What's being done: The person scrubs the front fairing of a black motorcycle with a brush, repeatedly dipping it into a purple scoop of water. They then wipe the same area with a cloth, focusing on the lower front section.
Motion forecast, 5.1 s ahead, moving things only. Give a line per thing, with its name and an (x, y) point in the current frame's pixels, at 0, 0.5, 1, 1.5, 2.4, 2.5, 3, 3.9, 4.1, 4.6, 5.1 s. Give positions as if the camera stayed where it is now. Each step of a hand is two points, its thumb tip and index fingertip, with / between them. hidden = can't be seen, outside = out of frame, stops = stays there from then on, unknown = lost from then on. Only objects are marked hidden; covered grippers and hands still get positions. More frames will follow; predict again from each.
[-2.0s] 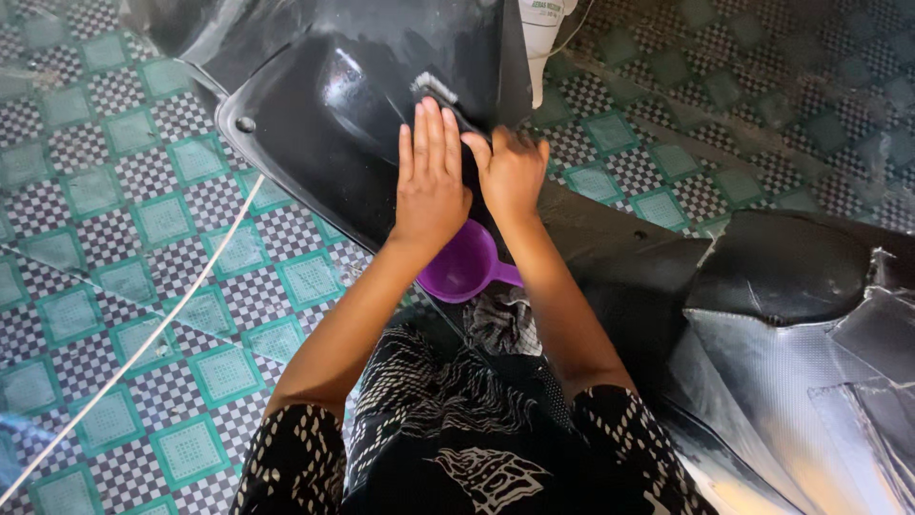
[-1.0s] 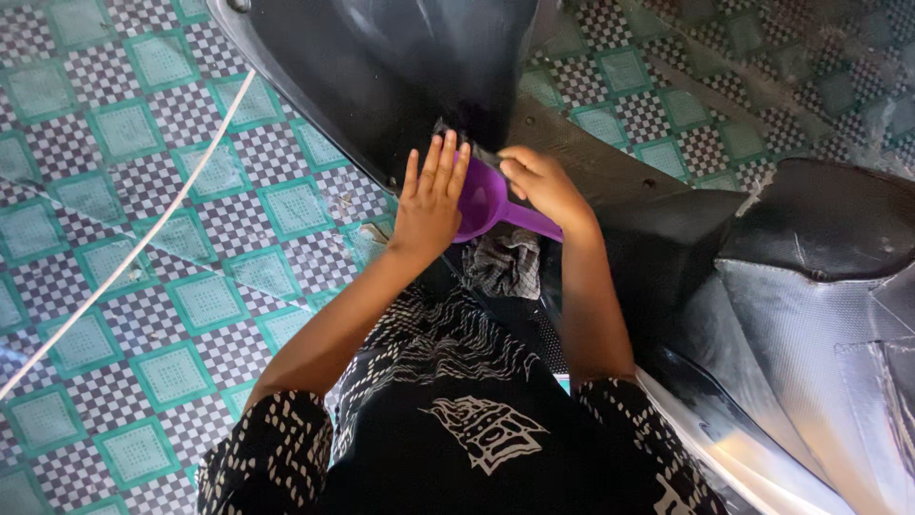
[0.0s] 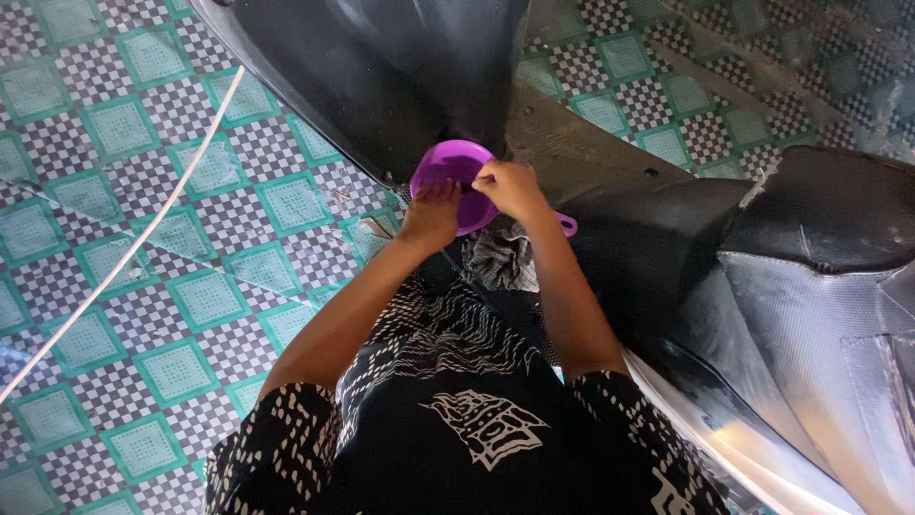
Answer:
small dark scrub brush: (466, 189) (466, 195) (477, 181) (473, 160) (410, 118) (424, 146) (408, 119) (370, 109) (369, 108) (377, 98) (401, 103)
left hand: (453, 211)/(456, 181) (451, 209)/(456, 203) (453, 202)/(461, 167) (448, 188)/(460, 144) (407, 156)/(405, 104) (417, 177)/(419, 128) (403, 164)/(401, 112) (369, 157)/(359, 104) (366, 161)/(358, 106) (369, 149)/(366, 93) (393, 148)/(392, 94)
right hand: (473, 186)/(479, 178) (477, 197)/(480, 189) (480, 188)/(489, 175) (485, 181)/(489, 167) (426, 151)/(426, 116) (431, 171)/(433, 137) (420, 161)/(420, 125) (388, 149)/(383, 110) (387, 151)/(381, 111) (394, 141)/(391, 100) (417, 142)/(413, 105)

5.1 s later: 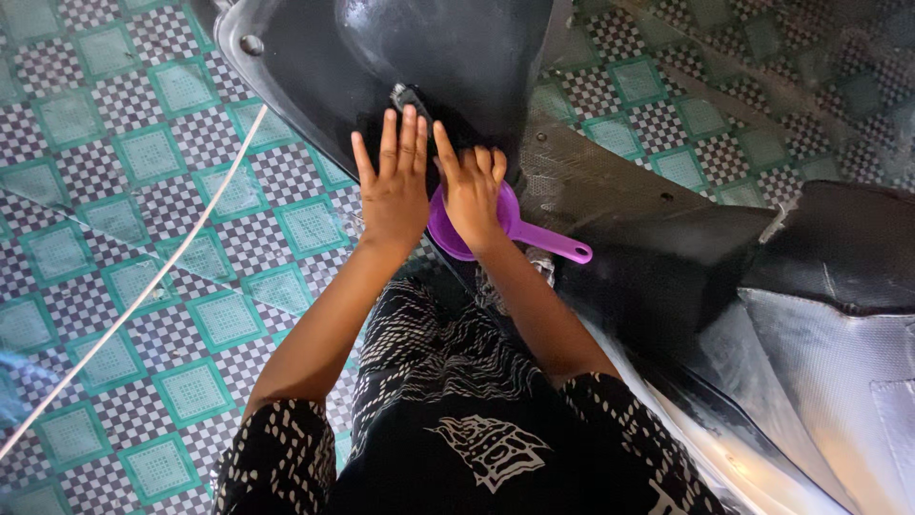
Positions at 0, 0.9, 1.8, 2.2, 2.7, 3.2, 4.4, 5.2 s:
small dark scrub brush: (427, 126) (464, 130) (461, 65) (469, 101) (463, 104) (478, 129) (524, 117) (498, 99)
left hand: (418, 170)/(419, 118) (441, 176)/(454, 126) (450, 118)/(450, 57) (446, 149)/(461, 93) (447, 147)/(454, 92) (448, 175)/(468, 127) (489, 166)/(514, 111) (465, 153)/(486, 92)
right hand: (440, 163)/(439, 128) (476, 161)/(474, 133) (471, 117)/(477, 81) (473, 142)/(481, 109) (469, 143)/(475, 108) (500, 156)/(492, 131) (533, 144)/(540, 119) (513, 132)/(519, 104)

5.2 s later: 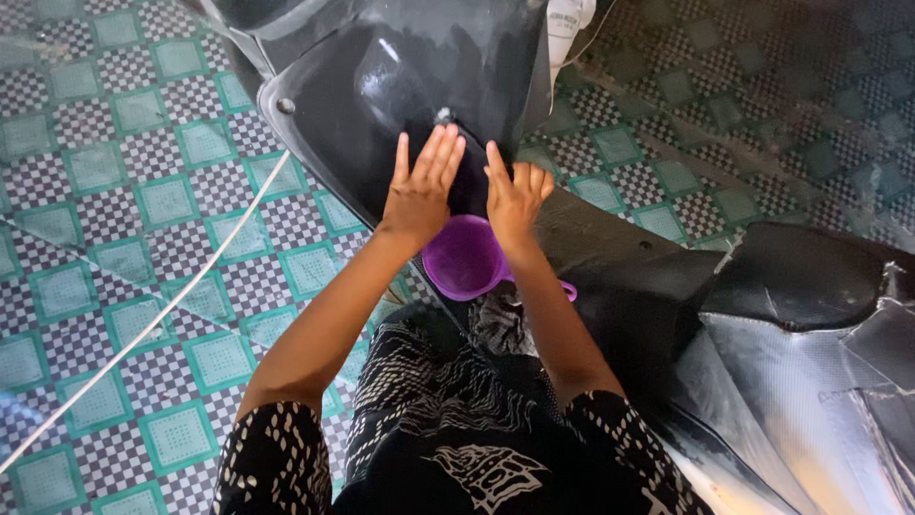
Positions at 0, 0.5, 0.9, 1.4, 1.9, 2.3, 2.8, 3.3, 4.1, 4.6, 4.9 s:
small dark scrub brush: (470, 140) (416, 138) (379, 131) (364, 153) (370, 189) (368, 203) (345, 179) (336, 166) (351, 199) (342, 181) (345, 178)
left hand: (444, 188)/(459, 135) (406, 177)/(404, 122) (374, 170)/(363, 117) (357, 190)/(348, 140) (355, 225)/(358, 174) (357, 237)/(355, 187) (345, 219)/(329, 167) (330, 210)/(316, 156) (342, 235)/(337, 184) (341, 229)/(326, 171) (335, 225)/(327, 170)
right hand: (486, 169)/(488, 145) (427, 180)/(429, 146) (395, 176)/(396, 142) (380, 192)/(379, 157) (383, 218)/(383, 184) (377, 233)/(380, 195) (358, 215)/(359, 176) (354, 206)/(352, 167) (361, 232)/(364, 192) (355, 222)/(357, 180) (358, 220)/(363, 179)

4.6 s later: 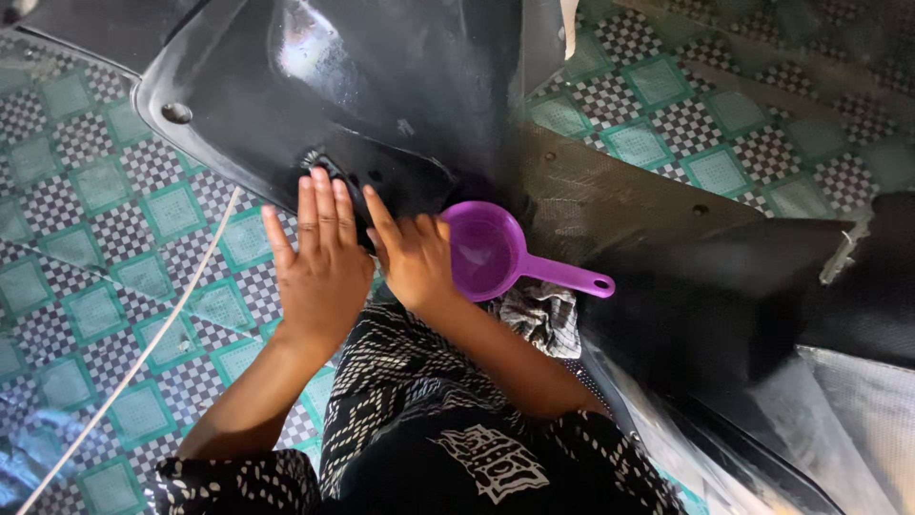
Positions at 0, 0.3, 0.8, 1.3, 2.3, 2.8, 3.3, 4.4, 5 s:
small dark scrub brush: (352, 192) (354, 188) (357, 187) (355, 192) (342, 170) (340, 165) (361, 199) (342, 193) (346, 179)
left hand: (355, 242)/(333, 183) (349, 239)/(334, 182) (353, 242)/(340, 182) (353, 242)/(340, 182) (344, 231)/(326, 170) (337, 231)/(320, 168) (347, 257)/(342, 195) (345, 253)/(324, 200) (351, 246)/(294, 191)
right hand: (371, 232)/(368, 189) (374, 230)/(373, 188) (374, 233)/(376, 189) (368, 230)/(370, 185) (361, 215)/(360, 172) (365, 215)/(363, 169) (379, 237)/(380, 193) (378, 231)/(360, 205) (390, 221)/(376, 194)

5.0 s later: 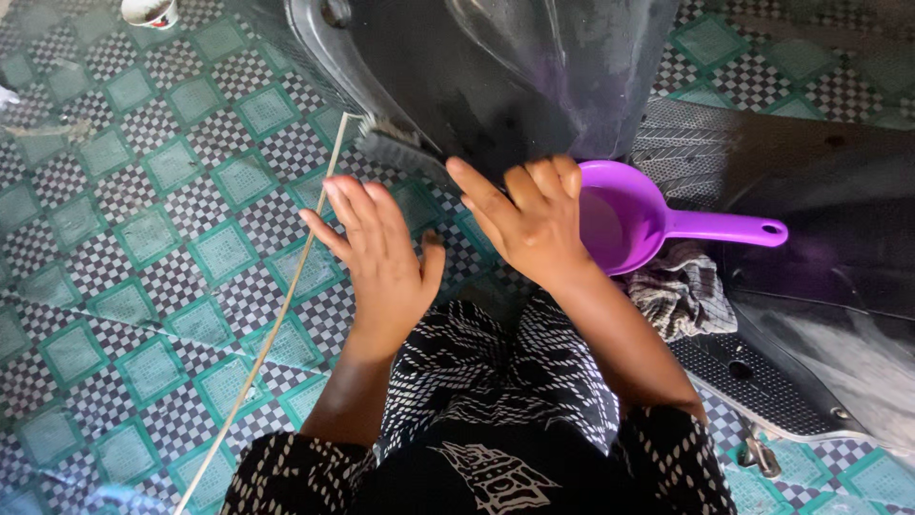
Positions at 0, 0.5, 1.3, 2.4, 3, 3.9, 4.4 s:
small dark scrub brush: (422, 160) (448, 161) (476, 132) (455, 154) (455, 148) (487, 159) (502, 127)
left hand: (432, 233)/(373, 182) (432, 226)/(430, 158) (467, 208)/(479, 126) (483, 207)/(460, 149) (479, 196)/(458, 142) (504, 210)/(487, 155) (512, 185)/(500, 129)
right hand: (469, 200)/(455, 168) (482, 191)/(478, 152) (496, 176)/(497, 131) (482, 192)/(475, 150) (483, 185)/(477, 141) (506, 203)/(503, 156) (518, 165)/(514, 128)

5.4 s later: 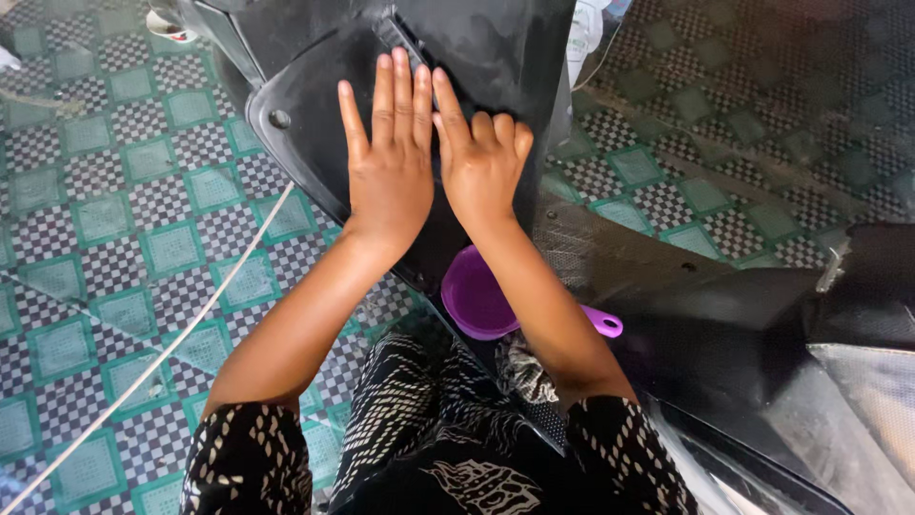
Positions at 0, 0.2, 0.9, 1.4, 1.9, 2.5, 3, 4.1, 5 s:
small dark scrub brush: (422, 60) (440, 65) (460, 13) (474, 4) (493, 10) (479, 19) (511, 6) outside (525, 20)
left hand: (422, 133)/(416, 73) (439, 147)/(439, 76) (469, 100)/(451, 21) (486, 99)/(471, 15) (509, 117)/(480, 23) (513, 124)/(461, 31) (530, 121)/(495, 20) (535, 86)/outside (520, 119)/(515, 22)
right hand: (440, 118)/(444, 79) (457, 122)/(460, 84) (484, 72)/(482, 28) (505, 60)/(502, 12) (526, 45)/(544, 23) (507, 41)/(527, 28) (547, 30)/(568, 16) (568, 4)/outside (549, 49)/(570, 39)

